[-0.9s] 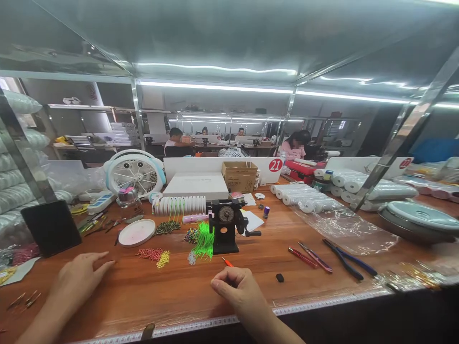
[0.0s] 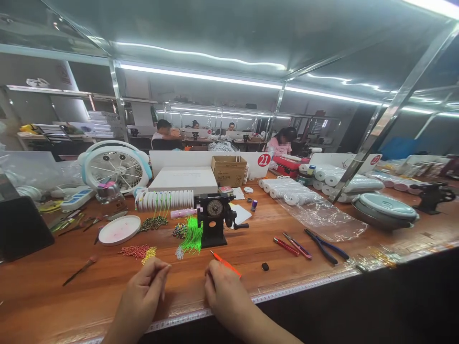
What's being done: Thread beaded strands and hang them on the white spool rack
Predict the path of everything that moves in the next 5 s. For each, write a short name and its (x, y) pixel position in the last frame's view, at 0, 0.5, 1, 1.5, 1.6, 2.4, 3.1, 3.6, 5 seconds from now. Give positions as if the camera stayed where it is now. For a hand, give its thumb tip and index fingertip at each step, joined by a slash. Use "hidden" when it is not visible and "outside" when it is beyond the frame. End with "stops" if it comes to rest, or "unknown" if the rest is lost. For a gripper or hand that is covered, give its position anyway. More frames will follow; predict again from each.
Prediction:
left hand: (173, 268)/(169, 280) (192, 300)/(195, 304) (176, 255)/(178, 261) (177, 254)/(178, 258) (178, 254)/(178, 259) (174, 257)/(175, 262) (124, 226)/(122, 226) (127, 220)/(125, 222) (174, 249)/(172, 255)
right hand: (212, 281)/(206, 283) (182, 315)/(185, 281) (191, 295)/(192, 302) (191, 299)/(193, 305) (191, 299)/(193, 305) (191, 300)/(193, 306) stops

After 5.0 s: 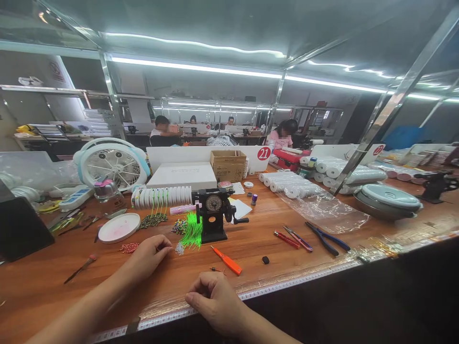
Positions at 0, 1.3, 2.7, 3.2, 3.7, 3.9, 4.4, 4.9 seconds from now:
left hand: (173, 245)/(170, 252) (186, 268)/(185, 275) (203, 254)/(196, 281) (204, 255)/(196, 280) (203, 255)/(196, 276) (205, 256)/(197, 280) (204, 257)/(197, 281) (203, 257)/(196, 276)
right hand: (190, 299)/(192, 304) (196, 271)/(199, 277) (203, 265)/(209, 274) (203, 265)/(207, 274) (203, 265)/(208, 274) (203, 264)/(206, 273) (202, 262)/(205, 273) (201, 262)/(202, 272)

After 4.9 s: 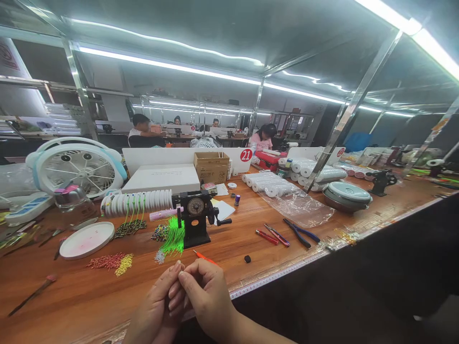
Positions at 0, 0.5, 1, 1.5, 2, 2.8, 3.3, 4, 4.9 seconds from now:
left hand: (183, 266)/(175, 288) (182, 263)/(176, 285) (183, 266)/(179, 284) (183, 269)/(180, 281) (186, 267)/(179, 285) (185, 269)/(182, 284) (184, 265)/(180, 279) (181, 266)/(184, 261) (183, 261)/(184, 258)
right hand: (180, 272)/(181, 283) (181, 268)/(180, 283) (181, 269)/(183, 283) (181, 268)/(184, 281) (181, 272)/(184, 281) (182, 273)/(185, 282) (183, 272)/(186, 279) (185, 264)/(185, 270) (187, 262)/(186, 269)

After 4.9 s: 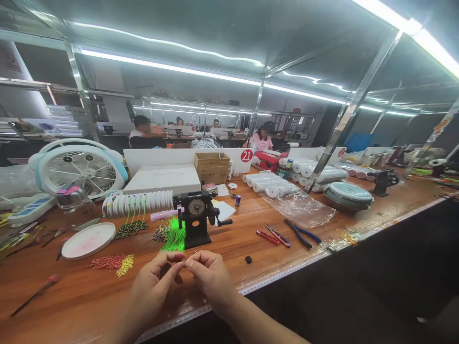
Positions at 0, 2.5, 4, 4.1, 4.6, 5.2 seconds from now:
right hand: (187, 262)/(187, 269) (214, 238)/(202, 243) (160, 295)/(163, 278) (161, 289)/(163, 283) (170, 286)/(173, 287) (173, 281)/(174, 283)

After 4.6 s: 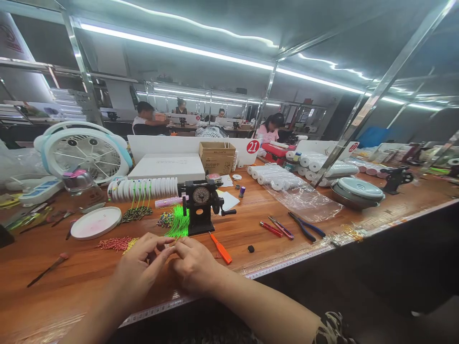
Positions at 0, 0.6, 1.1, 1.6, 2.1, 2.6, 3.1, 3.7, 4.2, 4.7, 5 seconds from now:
left hand: (173, 248)/(173, 243) (177, 232)/(174, 234) (174, 244)/(168, 247) (173, 247)/(173, 253) (172, 253)/(173, 257) (161, 268)/(159, 275) (162, 267)/(157, 282) (166, 264)/(159, 286) (168, 259)/(168, 262) (129, 272)/(130, 270) (164, 289)/(164, 292)
right hand: (174, 268)/(176, 270) (176, 264)/(177, 266) (183, 235)/(186, 242) (173, 255)/(184, 264) (176, 257)/(178, 267) (167, 272)/(170, 280) (168, 272)/(165, 284) (166, 268)/(167, 281) (177, 258)/(178, 269) (207, 241)/(200, 242) (152, 328)/(160, 283)

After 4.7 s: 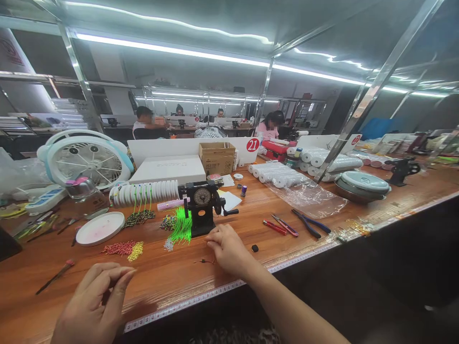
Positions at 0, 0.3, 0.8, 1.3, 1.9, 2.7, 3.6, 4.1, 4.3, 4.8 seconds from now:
left hand: (133, 277)/(133, 274) (168, 292)/(168, 295) (137, 264)/(141, 254) (138, 264)/(141, 263) (144, 258)/(144, 264) (173, 262)/(166, 260) (179, 263)/(165, 268) (178, 261)/(161, 264) stops
right hand: (210, 243)/(203, 244) (157, 332)/(164, 287) (181, 288)/(183, 295) (182, 291)/(183, 299) (182, 292)/(184, 298) (174, 270)/(179, 276) (175, 267)/(183, 273) (176, 275)/(182, 281) stops

